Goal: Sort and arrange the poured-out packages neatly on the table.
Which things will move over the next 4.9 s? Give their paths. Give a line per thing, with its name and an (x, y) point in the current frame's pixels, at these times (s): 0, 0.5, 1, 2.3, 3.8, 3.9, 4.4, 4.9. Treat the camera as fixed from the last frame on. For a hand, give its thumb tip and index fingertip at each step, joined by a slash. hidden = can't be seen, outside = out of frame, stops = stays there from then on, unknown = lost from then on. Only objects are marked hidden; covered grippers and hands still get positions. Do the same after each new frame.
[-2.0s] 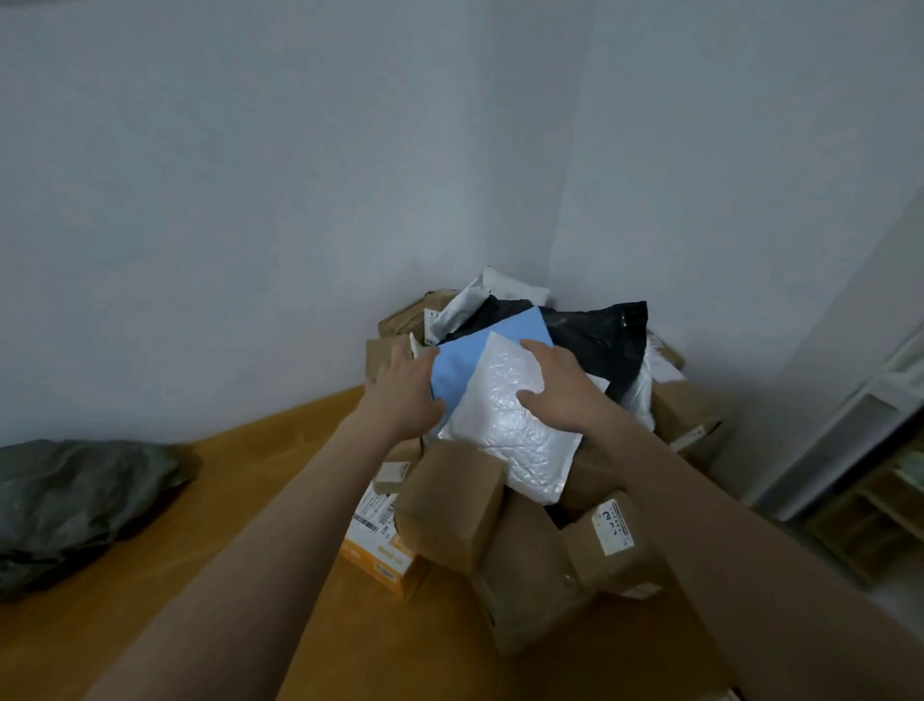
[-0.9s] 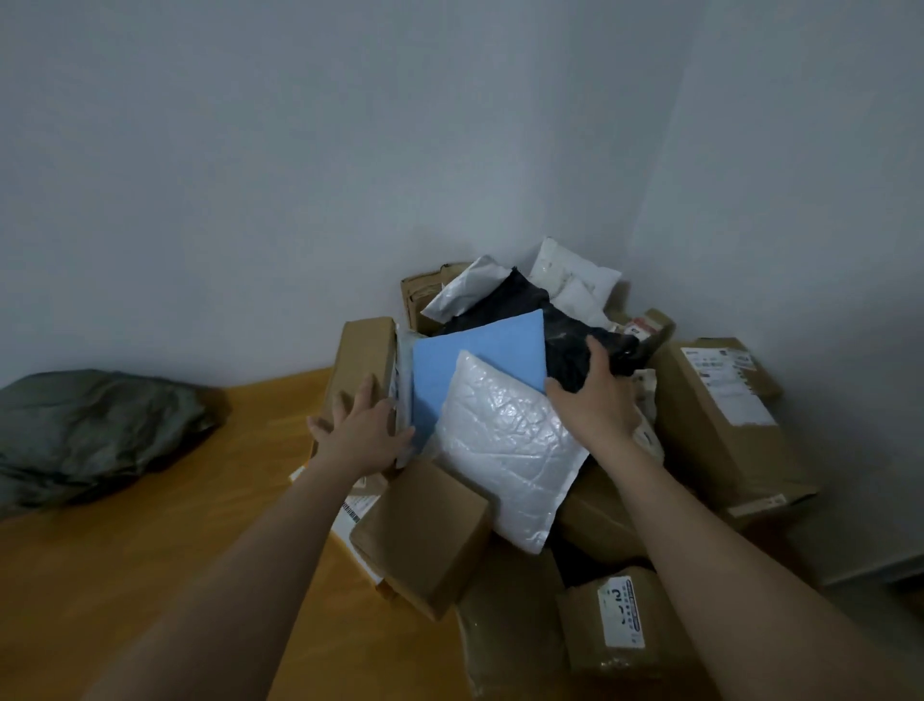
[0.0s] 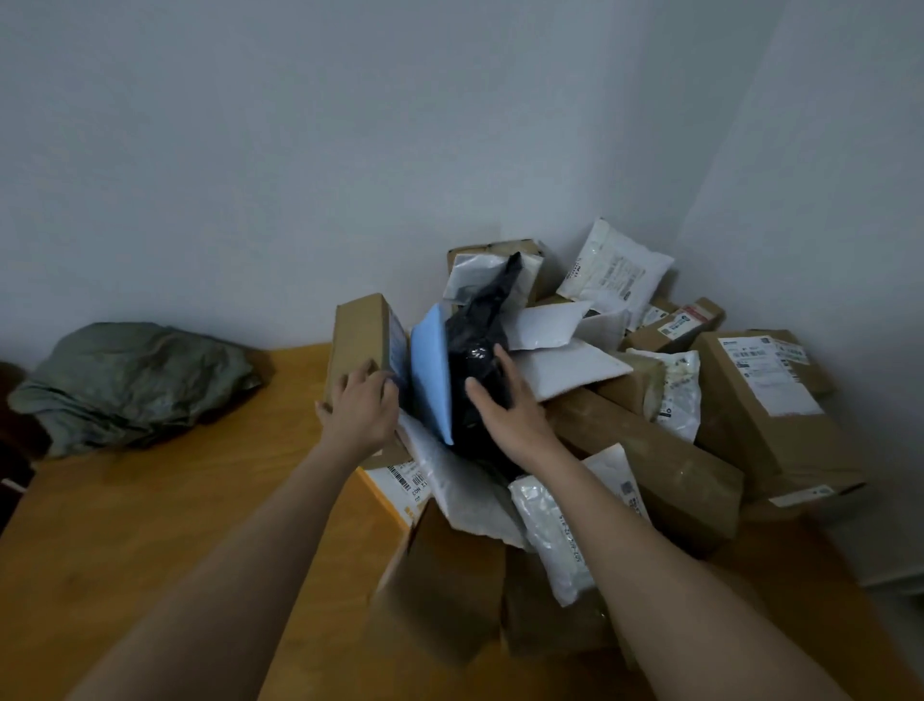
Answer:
white bubble mailer marked 2009: (462, 489) (462, 489) (462, 489) (411, 577) (295, 665) stops
light blue mailer: (430, 373) (386, 403) (386, 403) (266, 432) (230, 453) (234, 453) (278, 431) (278, 431)
black plastic mailer: (479, 354) (344, 375) stops
long cardboard box with blue-marked label: (364, 354) (335, 364) (275, 406) (155, 474) stops
large flat white envelope: (566, 369) (503, 395) (421, 384) (390, 393) (340, 454) (347, 453) (314, 491) (299, 488)
left hand: (387, 379)/(399, 375) (345, 413)/(328, 370) (271, 425)/(253, 422) (340, 468)/(351, 425) (219, 467)/(216, 489) (224, 465)/(219, 484) (226, 466)/(225, 463) (241, 463)/(238, 478)
right hand: (462, 376)/(490, 341) (474, 345)/(481, 354) (431, 424)/(431, 439) (427, 522)/(438, 475) (360, 424)/(381, 409) (363, 431)/(383, 395) (342, 471)/(359, 437) (355, 474)/(359, 454)

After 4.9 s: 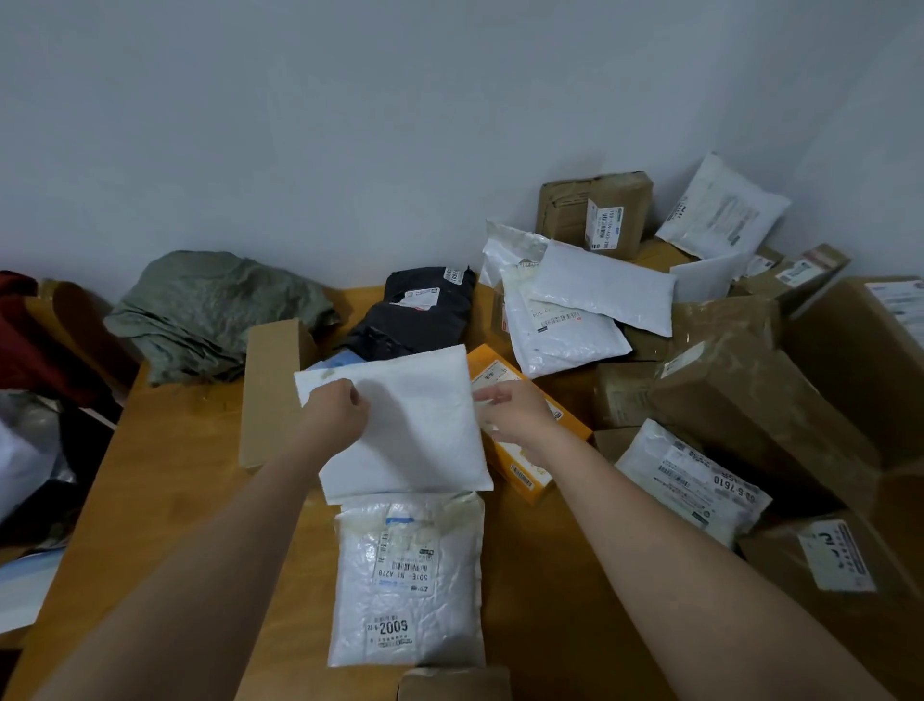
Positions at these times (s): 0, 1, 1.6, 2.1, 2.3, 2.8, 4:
long taped cardboard box with red-marked label: (762, 419) (762, 419) (762, 419) (747, 411) (714, 434) (698, 441) (517, 348)
orange box with white label: (523, 422) (503, 447) (478, 472) (457, 460) stops
large flat white envelope: (400, 423) (376, 435) (366, 440) stops
plain white padded pouch: (603, 286) (603, 286) (603, 286) (603, 286) (603, 286) (603, 286) (551, 277)
medium taped cardboard box with label and sticker: hidden hidden hidden (716, 328) (716, 328) (716, 328) (672, 334)
left hand: (357, 393)/(354, 408) (393, 400)/(387, 380) (490, 397)/(491, 385) (581, 378)/(573, 370) (634, 356)/(622, 367) (670, 361)/(641, 381) (634, 287)/(614, 264)
right hand: (476, 409)/(476, 390) (514, 422)/(538, 413) (649, 374)/(650, 350) (828, 340)/(830, 321) (771, 375)/(850, 369) (771, 414)/(772, 428) (666, 303)/(666, 286)

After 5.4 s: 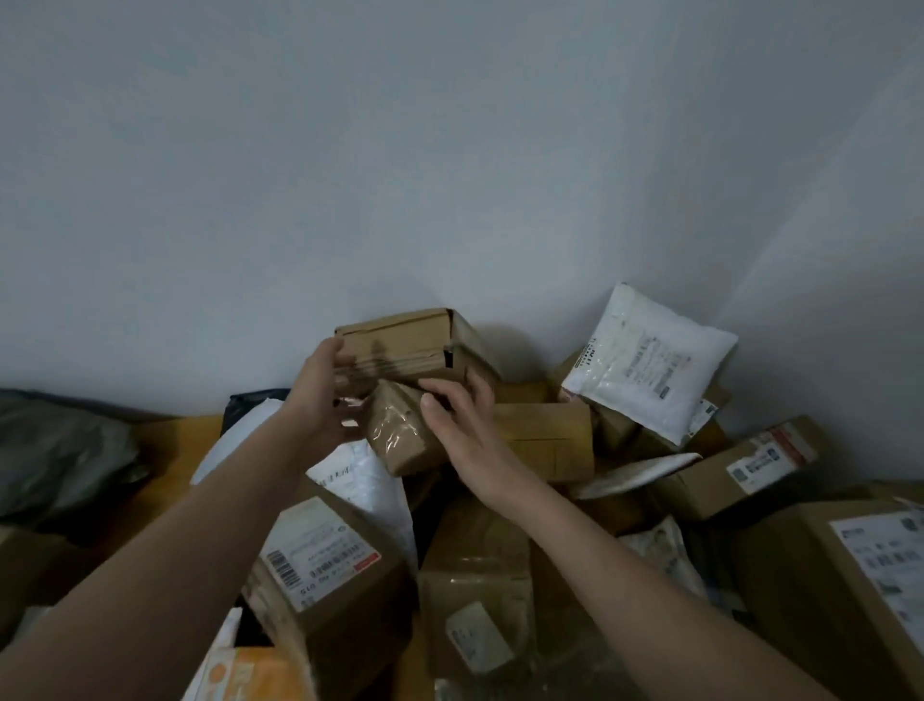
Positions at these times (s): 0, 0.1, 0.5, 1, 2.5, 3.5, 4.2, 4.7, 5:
long taped cardboard box with red-marked label: (329, 585) (329, 585) (329, 585) (204, 639) (32, 685) stops
large cardboard box with white label: (845, 600) (845, 600) (845, 600) (845, 600) (845, 600) (690, 595) outside outside outside
small taped cardboard box: (401, 426) (374, 453) (337, 450) (363, 452) stops
medium taped cardboard box with label and sticker: (476, 593) (476, 593) (476, 593) (476, 593) (411, 618) (417, 595) stops
worn creased cardboard box: (411, 350) (408, 350) (441, 359) stops
flat cardboard box with clear tape: outside outside outside outside outside (502, 696) stops
left hand: (347, 341)/(369, 361) (330, 348)/(359, 377) (254, 446)/(247, 470) (131, 562)/(135, 586) (401, 515)/(388, 498) (513, 484)/(505, 490) (543, 626)/(521, 638) outside outside
right hand: (423, 393)/(413, 383) (362, 450)/(359, 424) (410, 506)/(419, 458) (209, 636)/(212, 577) (494, 691)/(494, 637) (768, 529)/(778, 537) (848, 623)/(806, 605) outside outside

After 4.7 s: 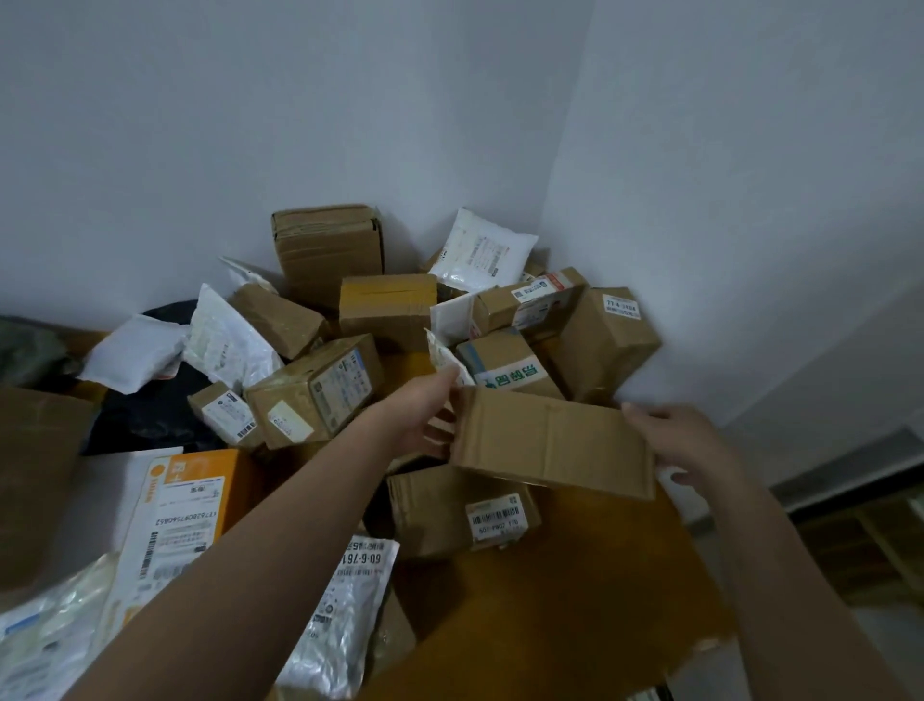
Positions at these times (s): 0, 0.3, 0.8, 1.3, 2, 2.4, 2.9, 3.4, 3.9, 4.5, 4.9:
large cardboard box with white label: (553, 442) (560, 444) (567, 533) (523, 604) stops
medium taped cardboard box with label and sticker: (315, 393) (315, 393) (315, 393) (315, 393) (315, 393) (315, 393) (315, 393) (315, 393) (321, 405) (318, 412) (258, 383)
cardboard box with green-lettered tape: (508, 366) (508, 366) (508, 366) (508, 366) (534, 385) (556, 449) stops
slim cardboard box with red-printed tape: (528, 302) (528, 302) (528, 302) (528, 302) (528, 302) (540, 300) (507, 363) (526, 365) stops
small white envelope: (453, 317) (453, 317) (453, 317) (453, 317) (453, 317) (467, 312) (479, 333) (482, 345) (477, 351) stops
thin crinkled white mailer: (445, 357) (445, 357) (445, 357) (445, 357) (487, 360) (445, 387) stops
cardboard box marked 77-4-3404: (606, 341) (606, 341) (606, 341) (606, 341) (606, 341) (606, 341) (606, 341) (643, 381) (636, 375) stops
cardboard box with yellow tape: (387, 308) (387, 308) (387, 308) (387, 308) (387, 308) (387, 308) (387, 308) (387, 308) (417, 303) (416, 311) (416, 311)
left hand: (459, 365)/(468, 397) (486, 368)/(478, 393) (560, 417)/(555, 424) (526, 443)/(509, 451) (484, 358)/(474, 341) (458, 323)/(456, 299) (455, 336)/(445, 349) (474, 362)/(463, 360) (319, 373)/(328, 328) (256, 385)/(245, 417) (190, 376)/(168, 391)
right hand: (626, 400)/(638, 420) (626, 380)/(641, 411) (645, 494)/(637, 455) (622, 520)/(582, 496) (510, 365)/(499, 333) (498, 299)/(496, 262) (524, 306)/(521, 295) (543, 330)/(550, 324) (453, 327)/(450, 310) (336, 352)/(338, 346) (291, 304)/(295, 300)

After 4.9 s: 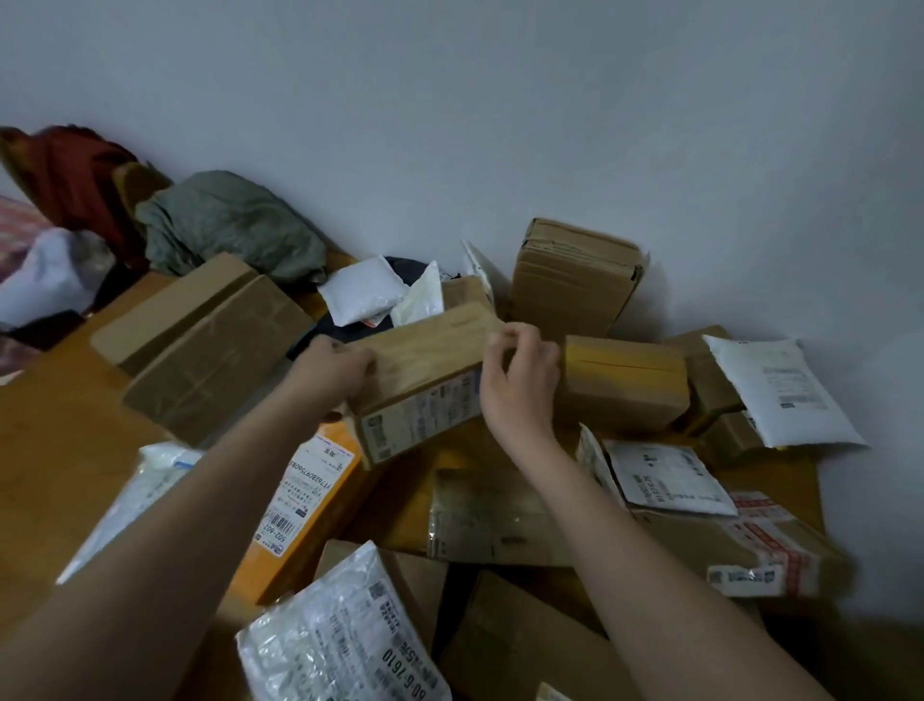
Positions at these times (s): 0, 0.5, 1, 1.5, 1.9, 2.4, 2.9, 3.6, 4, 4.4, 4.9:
white bubble mailer marked 2009: (130, 506) (130, 506) (130, 506) (130, 506) (130, 506) (189, 520) (151, 567) stops
long cardboard box with blue-marked label: (170, 309) (170, 309) (170, 309) (170, 309) (170, 309) (170, 309) (170, 309) (185, 301) (188, 316) (125, 321) (106, 328)
long taped cardboard box with red-marked label: (219, 358) (219, 358) (219, 358) (219, 358) (219, 358) (219, 358) (219, 358) (219, 358) (199, 354) (107, 344) (135, 366)
white mailer marked 7610: (344, 636) (344, 636) (344, 636) (344, 636) (348, 676) (306, 571) (192, 534) (156, 485) stops
medium taped cardboard box with label and sticker: (423, 382) (351, 361) (351, 361) (351, 361) (351, 361) (351, 361) (351, 361) (341, 347) (320, 367) stops
flat cardboard box with clear tape: (498, 517) (498, 517) (510, 499) (516, 517) stops
left hand: (370, 350)/(349, 350) (350, 392)/(316, 345) (451, 537)/(467, 480) (382, 582)/(381, 528) (301, 577)/(306, 525) (123, 526)/(128, 491) (123, 451)/(124, 435) (173, 352)/(189, 316) (126, 322)/(128, 288) (52, 318)/(69, 312) (64, 348)/(36, 319)
right hand: (494, 332)/(501, 326) (532, 499)/(522, 455) (604, 544)/(591, 483) outside/(498, 633) outside/(409, 639) (316, 633)/(356, 565) (185, 556)/(217, 487) (238, 374)/(270, 361) (139, 367)/(190, 335) (26, 356)/(78, 314) (61, 373)/(150, 355)

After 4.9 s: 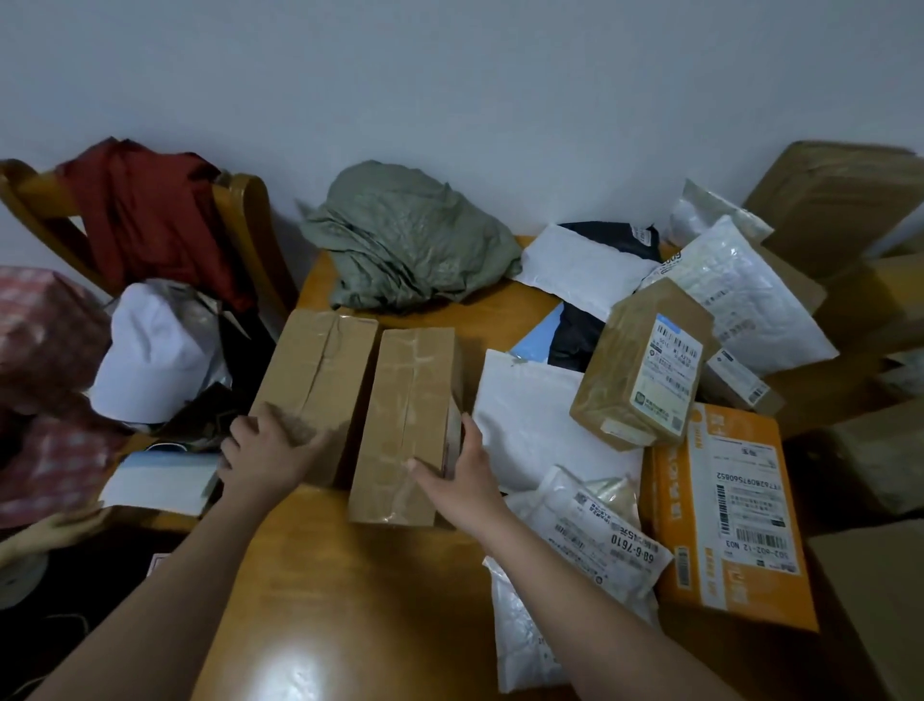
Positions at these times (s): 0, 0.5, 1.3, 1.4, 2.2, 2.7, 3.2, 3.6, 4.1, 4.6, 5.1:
long cardboard box with blue-marked label: (315, 390) (358, 380) (315, 386) (317, 395) (323, 383) stops
long taped cardboard box with red-marked label: (409, 423) (445, 404) (415, 404) (416, 404) (399, 420) (405, 507) (377, 638) (334, 672) (241, 629) (219, 634) (220, 682)
left hand: (331, 429)/(261, 405) (314, 375)/(328, 389) (276, 387)/(257, 394) (278, 411)/(256, 396) (309, 407)/(273, 377) (359, 399)/(363, 444) (353, 500)/(338, 533) (316, 522)/(299, 552) (227, 523)/(221, 552) (223, 501)/(203, 521) (423, 476)/(409, 479)
right hand: (404, 460)/(457, 406) (468, 407)/(491, 388) (439, 404)/(453, 378) (436, 401)/(457, 375) (394, 425)/(447, 396) (439, 431)/(483, 421) (410, 559)/(456, 518) (350, 623)/(403, 553) (257, 644)/(320, 560) (263, 613)/(324, 549) (518, 558)/(527, 547)

